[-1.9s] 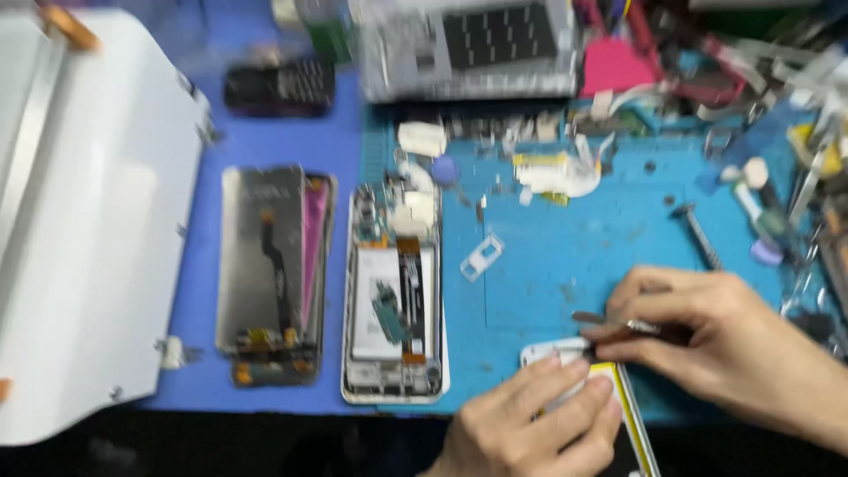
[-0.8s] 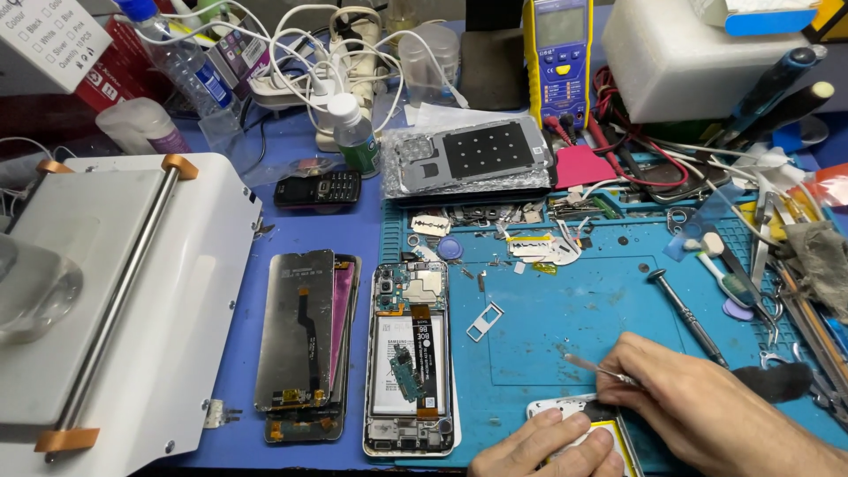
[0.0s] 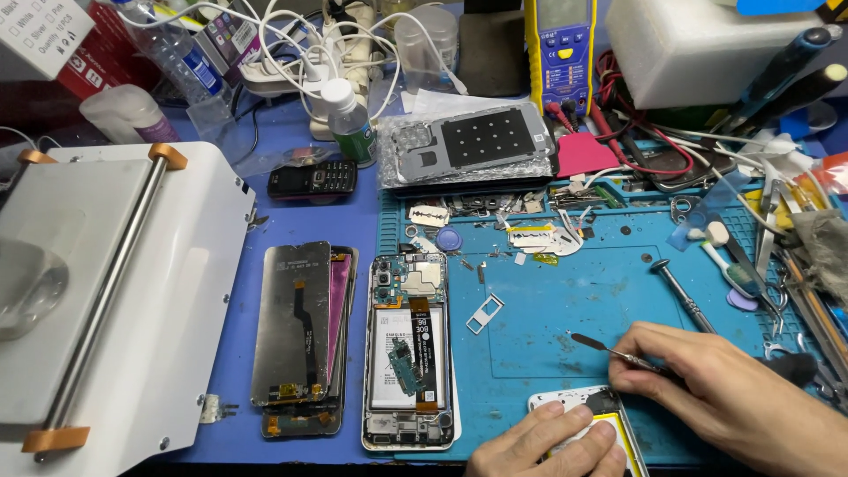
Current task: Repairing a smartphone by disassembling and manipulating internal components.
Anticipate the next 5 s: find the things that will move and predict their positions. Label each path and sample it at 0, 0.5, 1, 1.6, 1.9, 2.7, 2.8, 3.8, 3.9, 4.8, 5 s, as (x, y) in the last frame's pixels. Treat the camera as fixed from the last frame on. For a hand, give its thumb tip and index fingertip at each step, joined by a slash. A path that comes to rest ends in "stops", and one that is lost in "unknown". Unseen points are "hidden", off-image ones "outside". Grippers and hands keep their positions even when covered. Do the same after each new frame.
white phone midframe with yellow trim: (590, 445) (594, 461) outside outside outside outside outside outside outside outside outside
thin metal scraper tool: (637, 360) (699, 328) (630, 425) (662, 413) (711, 368) (634, 444) (676, 430) outside (756, 455) (698, 472) outside
left hand: (611, 441)/(620, 444) (602, 414)/(603, 420) (593, 455)/(595, 455) (584, 471)/(586, 468) (586, 473)/(585, 474) (585, 474)/(587, 470) outside/(588, 475) (588, 474)/(587, 473) (593, 475)/(591, 476) (602, 476)/outside (603, 471)/outside
right hand: (625, 381)/(629, 391) (651, 364)/(639, 329) (629, 407)/(612, 398) (636, 428)/(635, 425) (688, 385)/(657, 358) (616, 426)/(606, 424) (637, 429)/(633, 425) outside/(711, 417) outside/(718, 429) (665, 459)/(679, 460) (675, 471)/(662, 476)

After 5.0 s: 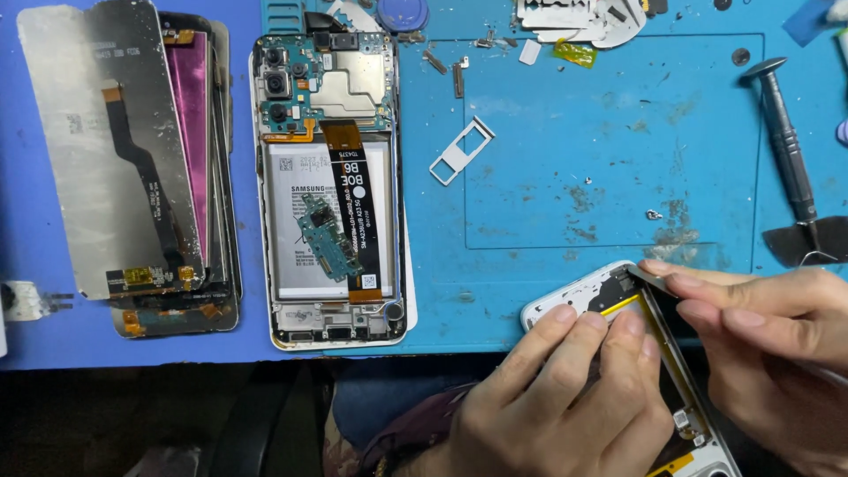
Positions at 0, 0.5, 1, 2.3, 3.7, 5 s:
white phone midframe with yellow trim: (633, 390) (629, 388) (626, 387) (625, 389) (593, 392) (585, 390)
thin metal scraper tool: (746, 321) (750, 317) (739, 317) (741, 314) (750, 335) (763, 311)
left hand: (643, 329)/(647, 353) (639, 341)/(642, 358) (629, 331)/(643, 344) (638, 333)/(640, 353) (600, 392)/(635, 364) (595, 383)/(626, 357)
right hand: (699, 299)/(677, 302) (712, 292)/(727, 304) (692, 298)/(712, 306) (680, 296)/(715, 306) (729, 340)/(704, 326) (744, 322)/(773, 299)

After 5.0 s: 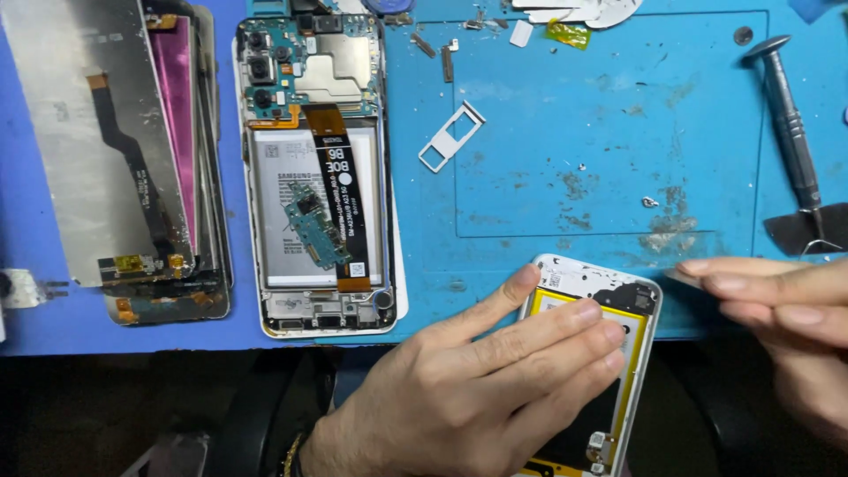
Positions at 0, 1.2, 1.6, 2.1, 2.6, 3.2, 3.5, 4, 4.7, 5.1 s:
white phone midframe with yellow trim: (575, 386) (575, 387) (576, 390) (580, 387) (579, 393) (575, 403) stops
thin metal scraper tool: (775, 309) (734, 329) (745, 338) (745, 335) (717, 342) (671, 352) (713, 339) (756, 315) (733, 233) (744, 270)
left hand: (586, 378)/(619, 353) (587, 386)/(614, 360) (588, 386)/(619, 362) (590, 386)/(620, 360) (591, 388)/(623, 361) (592, 398)/(602, 377) (585, 392)/(620, 367) (581, 395)/(615, 365) (586, 397)/(623, 366) (593, 402)/(623, 374)
right hand: (754, 319)/(787, 296) (722, 339)/(679, 316) (722, 351)/(675, 314) (707, 335)/(684, 321) (795, 252)/(736, 265) (669, 287)/(648, 270) (664, 272)/(658, 277) (671, 276)/(675, 293) (654, 254)/(697, 207) unknown

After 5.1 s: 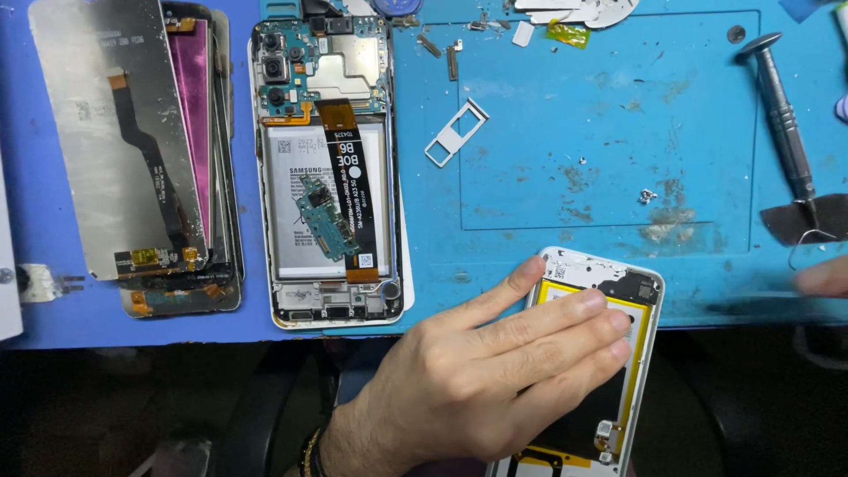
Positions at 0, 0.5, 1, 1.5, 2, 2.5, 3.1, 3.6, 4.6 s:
thin metal scraper tool: (731, 253) (745, 294) (730, 316) (732, 308) (732, 309) (728, 305) (723, 303) stops
left hand: (596, 376)/(623, 347) (595, 366)/(624, 335) (591, 360)/(623, 341) stops

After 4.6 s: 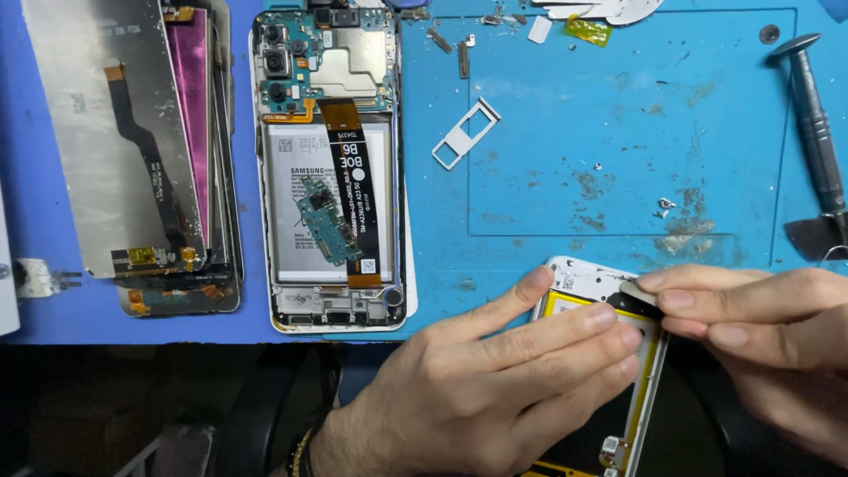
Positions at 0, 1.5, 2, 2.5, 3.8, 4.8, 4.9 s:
white phone midframe with yellow trim: (587, 387) (585, 390) (589, 390) (586, 390) (577, 390) (582, 413) (581, 412)
thin metal scraper tool: (739, 330) (736, 330) (739, 328) (734, 329) (722, 324) (734, 268) (675, 274)
left hand: (603, 380)/(628, 361) (599, 388)/(629, 361) (600, 391)/(636, 362) (598, 387)/(630, 362) (588, 388)/(622, 359) (587, 397)/(627, 373) (586, 400)/(626, 376)
right hand: (703, 345)/(736, 339) (690, 337)/(688, 331) (677, 326)/(652, 290) (679, 316)/(666, 294) (670, 318)/(658, 317) (731, 251)/(671, 252) (636, 300)/(603, 255)

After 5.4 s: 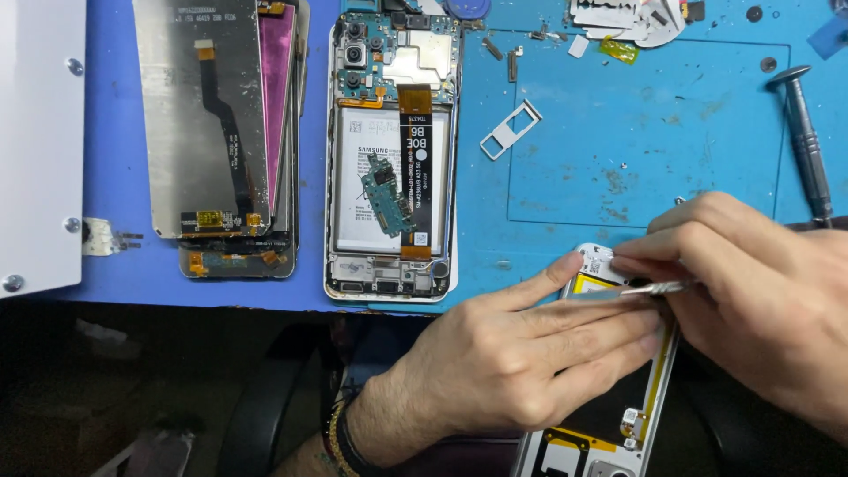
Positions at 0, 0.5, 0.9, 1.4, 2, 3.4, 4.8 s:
thin metal scraper tool: (659, 288) (704, 270) (760, 220) (813, 298) (742, 277) (743, 307) (736, 311)
right hand: (661, 280)/(638, 254) (683, 280)/(657, 267) (693, 209)/(745, 261) (774, 321)/(751, 304) (715, 274)/(741, 268) (688, 294)/(679, 292) (680, 289)/(678, 295)

